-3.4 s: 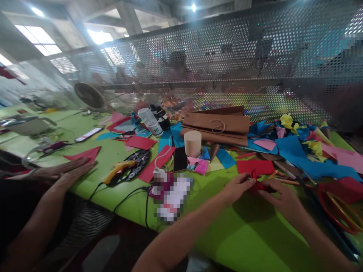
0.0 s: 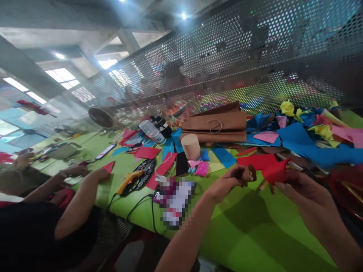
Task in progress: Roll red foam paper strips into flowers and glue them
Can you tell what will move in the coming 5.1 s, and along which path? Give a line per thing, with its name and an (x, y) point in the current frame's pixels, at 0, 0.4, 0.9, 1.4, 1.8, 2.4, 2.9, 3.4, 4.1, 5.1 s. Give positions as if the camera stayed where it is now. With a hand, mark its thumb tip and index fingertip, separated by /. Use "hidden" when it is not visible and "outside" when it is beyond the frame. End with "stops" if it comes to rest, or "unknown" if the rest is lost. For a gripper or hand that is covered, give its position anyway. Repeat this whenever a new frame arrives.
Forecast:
red foam paper flower: (276, 172) (268, 177) (265, 180) (266, 184) (261, 181) (260, 179) (261, 179) (260, 178) (261, 183) (260, 180)
small brown paper cone: (248, 175) (252, 180) (255, 187) (253, 192) (250, 195) (250, 193) hidden hidden hidden hidden
left hand: (245, 186)/(247, 172) (254, 192)/(258, 173) (260, 202)/(266, 183) (263, 191)/(264, 183) (257, 181)/(258, 178) (253, 180)/(256, 175) (263, 186)/(262, 176) (263, 186)/(261, 175) (268, 196)/(265, 181) (259, 191)/(262, 175)
right hand: (276, 185)/(275, 178) (269, 186)/(270, 186) (265, 190)/(262, 191) (264, 191)/(263, 195) (268, 188)/(260, 190) (267, 191)/(261, 189) (269, 187)/(267, 184) (265, 184)/(264, 182) (262, 188)/(262, 193) (269, 185)/(269, 183)

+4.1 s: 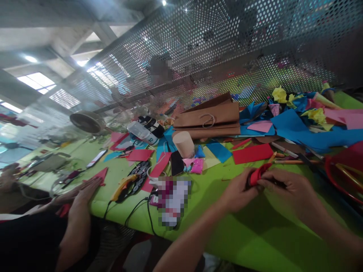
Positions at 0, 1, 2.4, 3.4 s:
red foam paper flower: (257, 175) (255, 172) (262, 165) (258, 176)
left hand: (265, 188)/(261, 173) (256, 183)/(258, 167) (255, 189)/(253, 174) (261, 195)/(259, 177)
right hand: (258, 181)/(259, 185) (264, 177)/(265, 174) (266, 175)/(264, 174) (256, 183)/(257, 184)

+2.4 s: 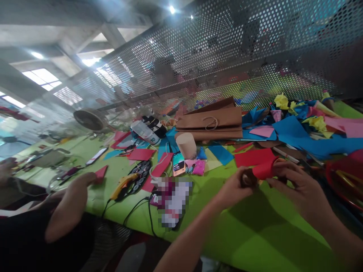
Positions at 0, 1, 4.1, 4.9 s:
red foam paper flower: (264, 168) (259, 180) (250, 196) (250, 196)
beige tissue roll: (187, 146) (187, 146) (231, 163) (222, 164)
left hand: (257, 192)/(255, 177) (263, 199)/(261, 181) (222, 165)/(234, 148) (218, 166)/(223, 149)
right hand: (268, 179)/(266, 178) (258, 187)/(259, 187) (249, 167)/(242, 140) unknown

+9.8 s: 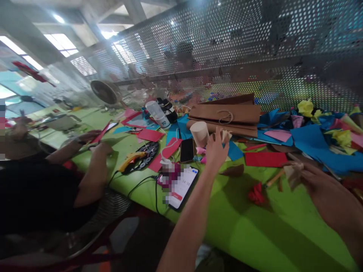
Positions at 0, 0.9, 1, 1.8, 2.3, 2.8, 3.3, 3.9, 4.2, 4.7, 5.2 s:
small brown paper cone: (233, 171) (251, 164) (259, 168) (271, 177) (279, 180) (271, 178) (265, 171) (266, 174) (267, 179) (267, 174) (268, 177)
crumpled beige tissue piece: hidden (295, 173) (301, 172) (269, 182) (270, 183) (265, 175) (261, 167) (259, 173) (261, 177) (260, 173) (259, 172)
left hand: (226, 142)/(219, 128) (251, 175)/(249, 163) (259, 180)/(256, 167) (275, 190)/(273, 174) (281, 191)/(278, 181) (277, 196)/(276, 174) (274, 187)/(269, 173) (278, 194)/(270, 179) (277, 200)/(273, 179) (278, 197)/(266, 182) (282, 195)/(269, 183)

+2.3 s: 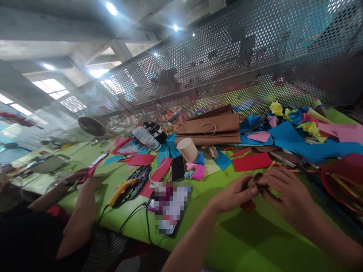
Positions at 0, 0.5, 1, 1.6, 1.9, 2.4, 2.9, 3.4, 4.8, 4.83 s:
small brown paper cone: (255, 182) (248, 181) (242, 176) (243, 179) (247, 182) (244, 178) (246, 181) (243, 179) (243, 174) (243, 174)
crumpled beige tissue piece: (254, 186) (248, 179) (243, 172) (242, 178) (245, 182) (243, 177) (242, 177) (241, 177) hidden hidden
left hand: (261, 192)/(263, 182) (258, 198)/(260, 176) (254, 190)/(253, 176) (258, 195)/(254, 182) (261, 202)/(258, 181) (260, 198)/(252, 185) (263, 196)/(254, 186) (257, 191)/(254, 179) (252, 180)/(251, 175) (250, 178)/(250, 175)
right hand: (260, 186)/(256, 187) (258, 192)/(247, 182) (263, 185)/(253, 177) (260, 190)/(248, 178) (254, 193)/(246, 180) (255, 192)/(246, 179) (251, 194)/(244, 185) (253, 193)/(241, 178) (256, 192)/(246, 174) (257, 191)/(247, 174)

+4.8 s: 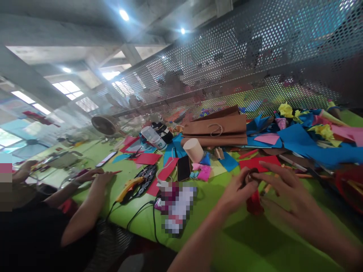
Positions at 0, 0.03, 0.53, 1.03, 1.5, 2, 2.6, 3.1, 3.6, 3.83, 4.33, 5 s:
small brown paper cone: (252, 177) (252, 177) (253, 180) (251, 177) (249, 181) (251, 182) (254, 182) (255, 184) (253, 180) (251, 179) (245, 175) (236, 172)
crumpled beige tissue piece: hidden hidden hidden (248, 177) (247, 174) (249, 178) (253, 182) (252, 182) (251, 181) (250, 179) (246, 175) (236, 171)
left hand: (261, 183)/(259, 178) (259, 181)/(258, 177) (261, 187)/(257, 183) (259, 183)/(255, 180) (253, 180)/(255, 178) unknown
right hand: (265, 196)/(255, 177) (267, 194)/(256, 176) (263, 197)/(254, 180) (266, 195)/(255, 176) (265, 193)/(255, 174) (263, 193)/(255, 181) (266, 189)/(258, 183) (261, 196)/(252, 183) (262, 195)/(252, 177) (263, 195)/(252, 177) (267, 190)/(258, 175) (254, 209)/(255, 210)

